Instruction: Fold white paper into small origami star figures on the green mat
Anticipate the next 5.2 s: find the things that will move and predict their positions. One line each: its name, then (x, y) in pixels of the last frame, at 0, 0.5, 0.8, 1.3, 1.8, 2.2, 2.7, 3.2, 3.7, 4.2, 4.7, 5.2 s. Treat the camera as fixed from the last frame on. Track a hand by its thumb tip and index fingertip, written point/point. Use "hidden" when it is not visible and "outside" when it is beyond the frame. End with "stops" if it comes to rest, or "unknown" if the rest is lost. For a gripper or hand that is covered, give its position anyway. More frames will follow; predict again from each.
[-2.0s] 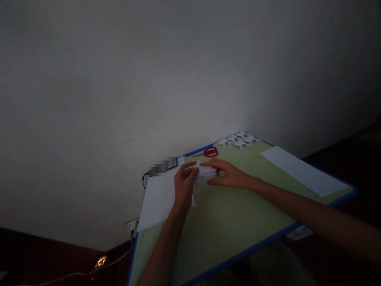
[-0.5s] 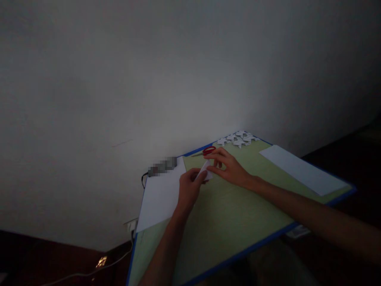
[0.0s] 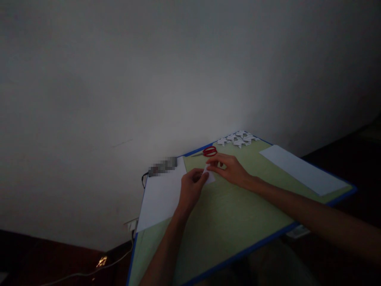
left hand: (209, 174)/(208, 173) (206, 170)/(204, 170) (204, 170)/(202, 170) (207, 171)/(202, 164) (205, 169)/(203, 169) (204, 169)/(201, 170) (205, 170)/(204, 171) (204, 170)/(203, 171) (203, 170)/(203, 171) (204, 170)/(203, 171) (205, 169)/(204, 172) (210, 171)/(206, 170)

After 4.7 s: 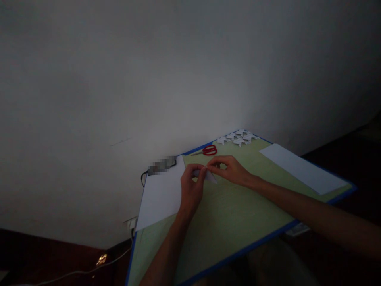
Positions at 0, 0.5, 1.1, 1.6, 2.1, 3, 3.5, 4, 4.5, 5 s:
folded white paper piece: (208, 174) (206, 171) (206, 171) (208, 168) (208, 169) (207, 168) (207, 168) (208, 165) stops
right hand: (207, 168)/(207, 170) (212, 165)/(212, 168) (211, 166)/(212, 168) (213, 163)/(213, 165) (213, 163)/(213, 164) (213, 164)/(212, 165) (212, 164)/(211, 165) (213, 159)/(213, 160) stops

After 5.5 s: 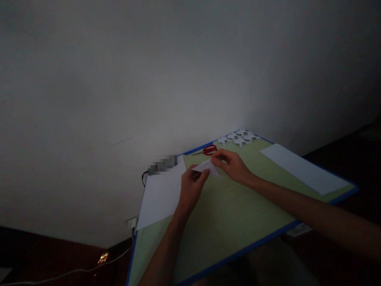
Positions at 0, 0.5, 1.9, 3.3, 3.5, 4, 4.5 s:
right hand: (211, 160)/(212, 162) (211, 162)/(212, 165) (209, 168)/(207, 167) (210, 163)/(206, 163) (209, 164)/(205, 157) (210, 165)/(208, 161) (211, 165)/(208, 160)

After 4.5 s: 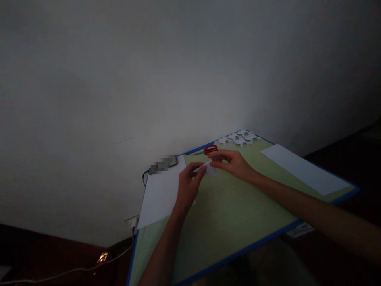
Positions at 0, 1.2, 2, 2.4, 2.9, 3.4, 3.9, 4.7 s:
left hand: (206, 168)/(206, 167) (208, 170)/(204, 171) (210, 172)/(209, 175) (209, 170)/(209, 173) (210, 171)/(209, 174) (207, 169)/(206, 170) stops
right hand: (211, 164)/(208, 159) (209, 166)/(209, 165) (209, 169)/(210, 169) (210, 168)/(210, 168) stops

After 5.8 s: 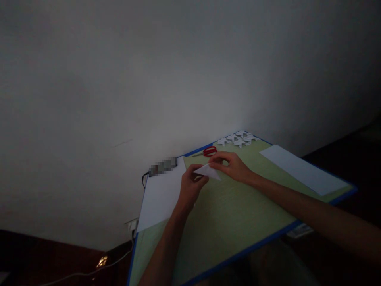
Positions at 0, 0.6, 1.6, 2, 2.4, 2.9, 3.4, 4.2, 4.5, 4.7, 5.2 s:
folded white paper piece: (208, 171) (209, 172) (209, 171) (209, 170) (209, 174) (201, 170) stops
left hand: (209, 177)/(204, 169) (208, 171)/(206, 172) (209, 174)/(206, 172) (208, 173)/(206, 172) (208, 172)/(208, 171) (199, 167)/(198, 168) (198, 167)/(196, 168) (202, 168)/(199, 167) stops
right hand: (209, 165)/(209, 164) (209, 165)/(209, 165) (209, 165)/(209, 165) (210, 164)/(210, 164) (208, 170)/(208, 169) (209, 171)/(203, 165) (212, 176)/(203, 167) (211, 175)/(200, 167) (212, 175)/(200, 169) stops

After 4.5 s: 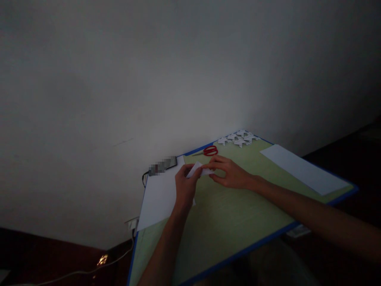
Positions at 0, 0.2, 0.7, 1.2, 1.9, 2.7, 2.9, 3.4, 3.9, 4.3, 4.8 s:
right hand: (211, 175)/(200, 168) (211, 175)/(200, 168) (211, 175)/(201, 170) (210, 176)/(205, 175) (206, 172)/(209, 171) (208, 168)/(205, 167) (207, 168)/(208, 168) (209, 170)/(201, 167) (209, 171)/(202, 167) (208, 171)/(203, 169) (207, 170)/(206, 166)

